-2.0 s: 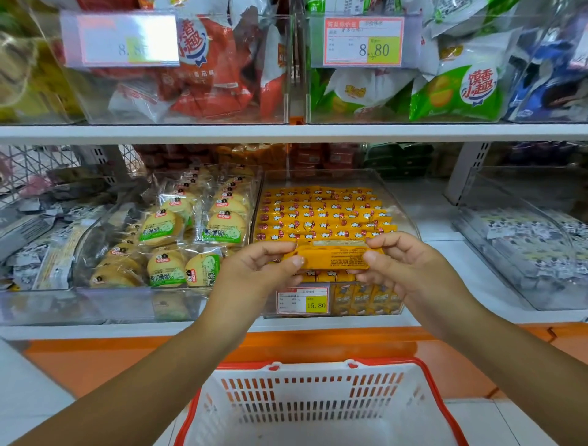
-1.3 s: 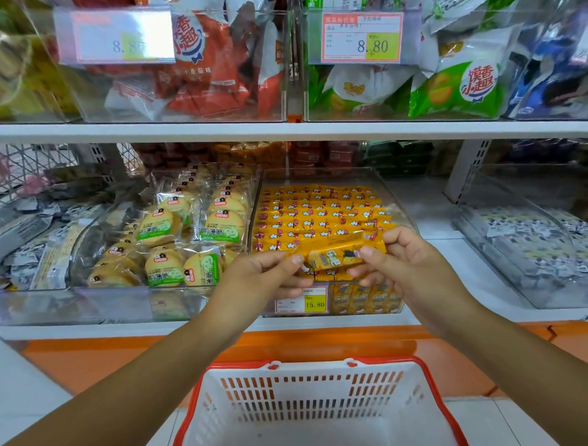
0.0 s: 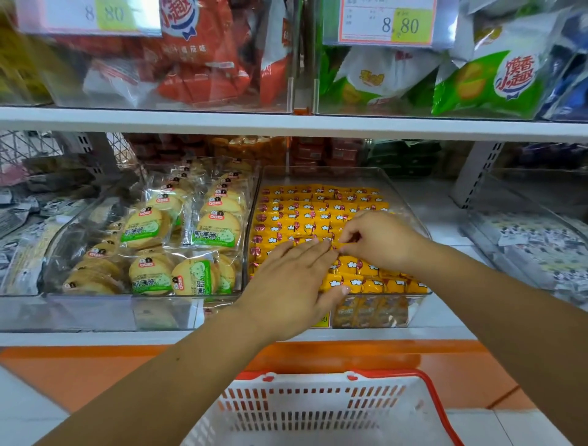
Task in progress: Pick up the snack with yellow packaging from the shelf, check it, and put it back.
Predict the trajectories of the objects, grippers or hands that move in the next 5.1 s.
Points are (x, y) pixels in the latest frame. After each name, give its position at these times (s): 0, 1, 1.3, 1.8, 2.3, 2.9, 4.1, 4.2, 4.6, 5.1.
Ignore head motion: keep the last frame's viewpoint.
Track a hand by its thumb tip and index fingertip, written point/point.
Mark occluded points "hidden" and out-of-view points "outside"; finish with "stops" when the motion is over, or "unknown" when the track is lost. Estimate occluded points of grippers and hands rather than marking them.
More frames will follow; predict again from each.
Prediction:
yellow wrapped snack bar: (338, 245) (357, 256) (359, 252) (353, 250) (351, 256) (355, 247) (352, 249) (354, 246) (383, 228) (351, 228)
left hand: (347, 284)/(340, 239) (311, 263)/(317, 242) (311, 266)/(319, 234) (300, 247)/(294, 238) (305, 260)/(306, 246) (305, 256)/(302, 246) (306, 255)/(312, 238) (311, 263)/(309, 235) (326, 250)/(329, 236) (328, 269)/(329, 242)
right hand: (335, 245)/(336, 248) (401, 256)/(399, 249) (403, 255)/(385, 242) (397, 248)/(407, 241) (400, 260)/(389, 244) (399, 260)/(383, 247) (397, 257)/(382, 234) (395, 263)/(384, 230) (406, 225)/(411, 214) (356, 213)/(353, 204)

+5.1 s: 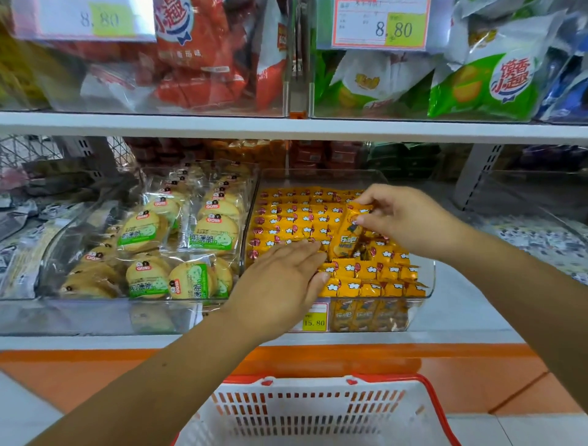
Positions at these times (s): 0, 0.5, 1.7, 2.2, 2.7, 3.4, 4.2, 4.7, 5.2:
yellow wrapped snack bar: hidden hidden (374, 239) (350, 266) (350, 264) (340, 271) stops
left hand: (325, 272)/(327, 245) (327, 273)/(328, 247) (345, 256)/(352, 233) (309, 275)/(307, 251) (296, 276)/(306, 248) (293, 266)/(299, 257) (290, 277)/(296, 260) (290, 267)/(286, 256) (292, 272)/(302, 260)
right hand: (354, 216)/(351, 207) (344, 219)/(337, 207) (423, 227)/(430, 228) (386, 268)/(381, 250) (393, 274)/(374, 244) (386, 276)/(377, 266) (386, 279)/(372, 258) (388, 266)/(387, 254) (385, 273)/(373, 258)

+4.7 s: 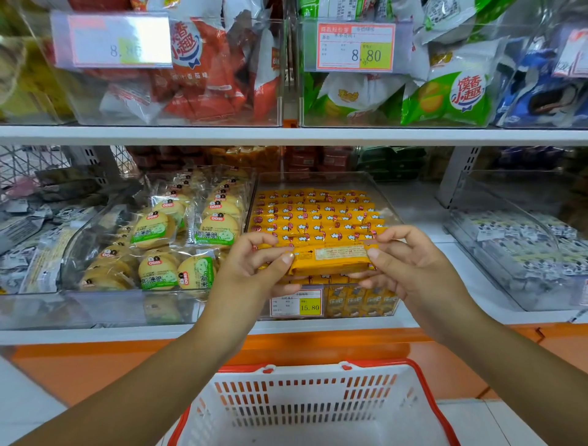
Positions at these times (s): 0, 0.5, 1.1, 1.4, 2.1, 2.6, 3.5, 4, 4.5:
yellow wrapped snack bar: (331, 257) (329, 261) (331, 261) (365, 230) hidden hidden hidden hidden hidden
yellow wrapped snack bar: hidden hidden hidden hidden hidden (370, 232) (336, 263) (319, 268) (318, 255)
left hand: (287, 256)/(282, 247) (288, 260)/(297, 250) (295, 268)/(295, 255) (325, 252)/(322, 235) (340, 265)/(342, 238) (355, 263)/(354, 240) (307, 264)/(307, 263) (281, 268)/(291, 248) (278, 269)/(287, 245)
right hand: (370, 251)/(371, 243) (369, 258)/(359, 247) (370, 248)/(360, 250) (383, 224)/(382, 211) (354, 233)/(344, 231) (373, 216)/(373, 218) (370, 246)/(378, 245) (354, 265)/(345, 253) (359, 260)/(350, 238)

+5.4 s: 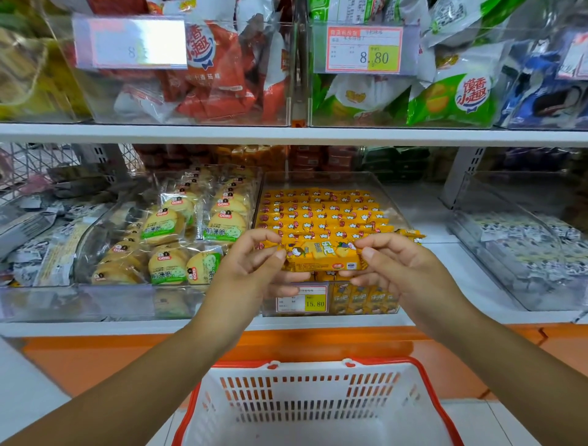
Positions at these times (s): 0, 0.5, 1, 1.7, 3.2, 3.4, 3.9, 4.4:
yellow wrapped snack bar: (398, 235) (398, 235) (398, 235) (398, 235) (398, 235) (407, 240) (420, 212) (357, 260)
left hand: (283, 249)/(283, 239) (287, 260)/(292, 241) (284, 257)/(287, 246) (295, 263)/(299, 243) (354, 244)/(354, 224) (372, 241)/(375, 223) (364, 226)/(373, 210) (316, 265)/(315, 246)
right hand: (362, 253)/(355, 246) (367, 253)/(353, 241) (368, 253)/(365, 255) (360, 266)/(355, 232) (388, 230)/(382, 215) (397, 268)/(392, 234) (431, 220)/(426, 194) (390, 259)/(374, 233)

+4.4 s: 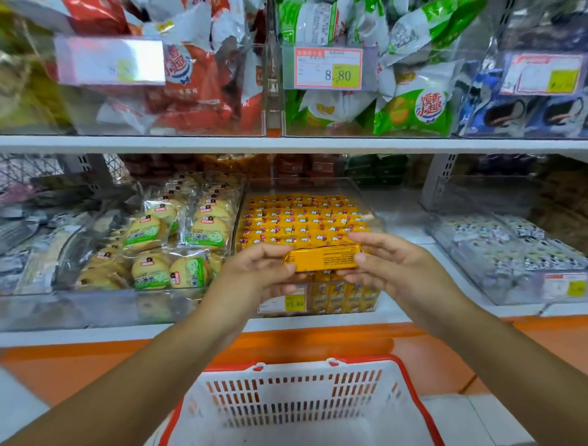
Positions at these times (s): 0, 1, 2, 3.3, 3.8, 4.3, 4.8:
yellow wrapped snack bar: (323, 258) (301, 255) (307, 252) (312, 252) (315, 250) (367, 222) (368, 237)
left hand: (291, 266)/(293, 248) (268, 246)/(281, 245) (273, 261)/(279, 247) (278, 260)/(282, 249) (278, 264)/(281, 251) (325, 256)/(326, 239) (348, 260)/(351, 243)
right hand: (359, 258)/(346, 235) (349, 254)/(356, 261) (351, 256)/(340, 246) (352, 255)/(347, 245) (354, 253)/(351, 243) (389, 214)/(388, 205) (369, 237)/(361, 230)

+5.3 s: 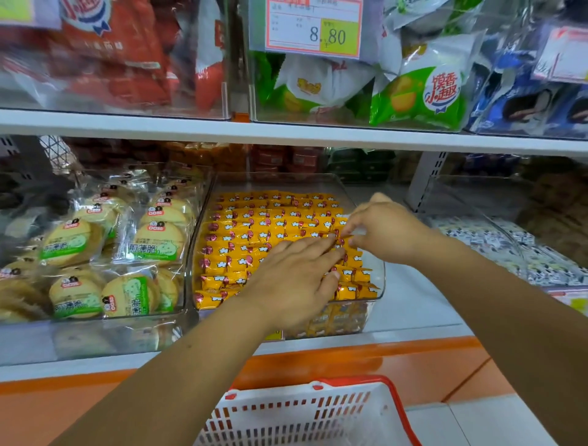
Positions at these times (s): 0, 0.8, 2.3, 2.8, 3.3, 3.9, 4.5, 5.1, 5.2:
yellow wrapped snack bar: (347, 239) (338, 248) (288, 284) (295, 281) (293, 284) (294, 281) (306, 281) (356, 230) (349, 237)
left hand: (337, 268)/(344, 240) (311, 264)/(317, 239) (239, 280)/(247, 268) (237, 290)/(249, 271) (243, 287)/(233, 297) (243, 291)/(253, 269) (266, 299)/(272, 283) (320, 263)/(321, 239) (320, 263)/(322, 239)
right hand: (343, 235)/(337, 230) (389, 239)/(394, 243) (331, 297)/(328, 279) (344, 285)/(328, 271) (338, 285)/(343, 291) (340, 285)/(328, 263) (341, 277)/(337, 274) (354, 231)/(351, 220) (346, 236)/(340, 232)

